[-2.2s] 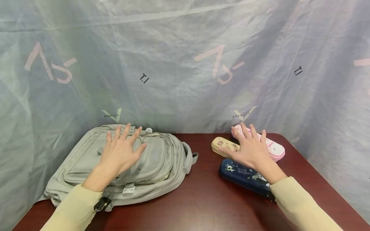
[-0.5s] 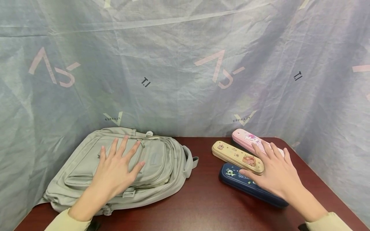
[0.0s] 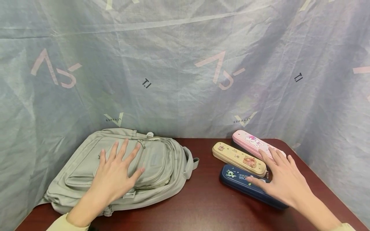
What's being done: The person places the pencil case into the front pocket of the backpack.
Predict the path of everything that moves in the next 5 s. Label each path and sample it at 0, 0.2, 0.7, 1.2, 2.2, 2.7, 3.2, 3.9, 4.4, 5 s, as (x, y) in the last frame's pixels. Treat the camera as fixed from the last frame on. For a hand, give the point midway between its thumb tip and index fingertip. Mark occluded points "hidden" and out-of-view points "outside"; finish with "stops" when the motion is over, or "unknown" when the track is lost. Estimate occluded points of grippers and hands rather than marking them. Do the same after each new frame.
light gray backpack: (124, 171) (124, 171) (124, 171) (124, 171) (124, 171) (124, 171) (125, 165) stops
right hand: (255, 166) (259, 168) (270, 177) (277, 185) (275, 192) (274, 191) stops

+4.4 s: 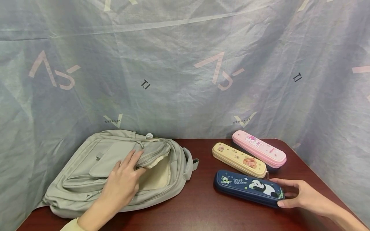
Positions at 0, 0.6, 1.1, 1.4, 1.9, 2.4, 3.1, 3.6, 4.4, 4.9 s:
navy blue panda pencil case: (250, 188) (249, 188) (249, 188) (249, 188) (249, 188) (249, 188) (249, 188) (250, 188) (250, 187) (245, 182)
left hand: (140, 175) (138, 178) (139, 180) (138, 184) (142, 180) (139, 177) (135, 174) (134, 170) (135, 165) (132, 160)
right hand: (275, 190) (274, 190) (274, 190) (274, 190) (272, 190) (272, 190) (273, 189) (273, 188) (275, 186) (270, 181)

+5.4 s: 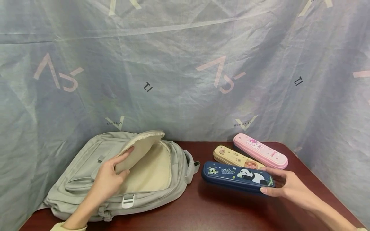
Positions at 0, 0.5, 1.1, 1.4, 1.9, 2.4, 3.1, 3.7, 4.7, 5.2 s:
navy blue panda pencil case: (238, 177) (228, 172) (218, 165) (211, 162) (199, 157) (184, 153) (168, 151) (160, 150) (144, 151) (140, 153)
left hand: (132, 159) (129, 155) (123, 155) (120, 154) (116, 153) (112, 152) (109, 151) (106, 150) (104, 150) unknown
right hand: (263, 178) (251, 173) (240, 166) (233, 162) (220, 156) (205, 152) (188, 150) (179, 147) (162, 147) (157, 148)

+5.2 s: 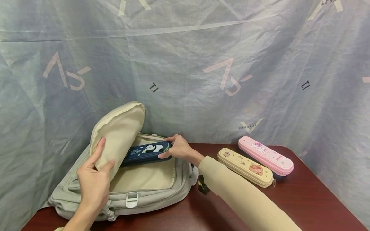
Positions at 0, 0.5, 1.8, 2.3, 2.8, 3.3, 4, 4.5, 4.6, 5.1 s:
navy blue panda pencil case: (145, 153) (142, 153) (140, 158) stops
right hand: (162, 148) (159, 148) (158, 155) (159, 156) (159, 156) (160, 157) (156, 157) (164, 161) (168, 163) (203, 176)

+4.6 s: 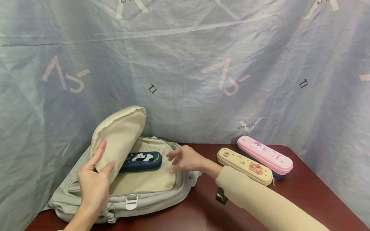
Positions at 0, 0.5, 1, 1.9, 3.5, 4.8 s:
yellow cartoon pencil case: (245, 166) (245, 166) (245, 166) (245, 166) (243, 167) (242, 175)
right hand: (168, 165) (203, 177) (242, 183) (269, 179) (261, 175) (262, 181)

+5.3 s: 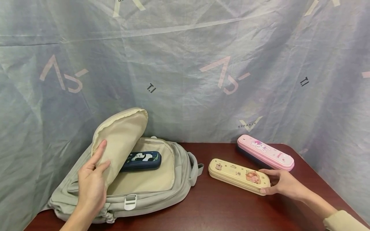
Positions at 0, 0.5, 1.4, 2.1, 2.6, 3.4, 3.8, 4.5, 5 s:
yellow cartoon pencil case: (239, 176) (239, 176) (239, 176) (238, 175) (236, 171) (227, 165) (218, 163) (197, 162) (182, 162)
right hand: (261, 181) (261, 181) (260, 181) (258, 178) (257, 174) (250, 166) (240, 164) (219, 162) (203, 163)

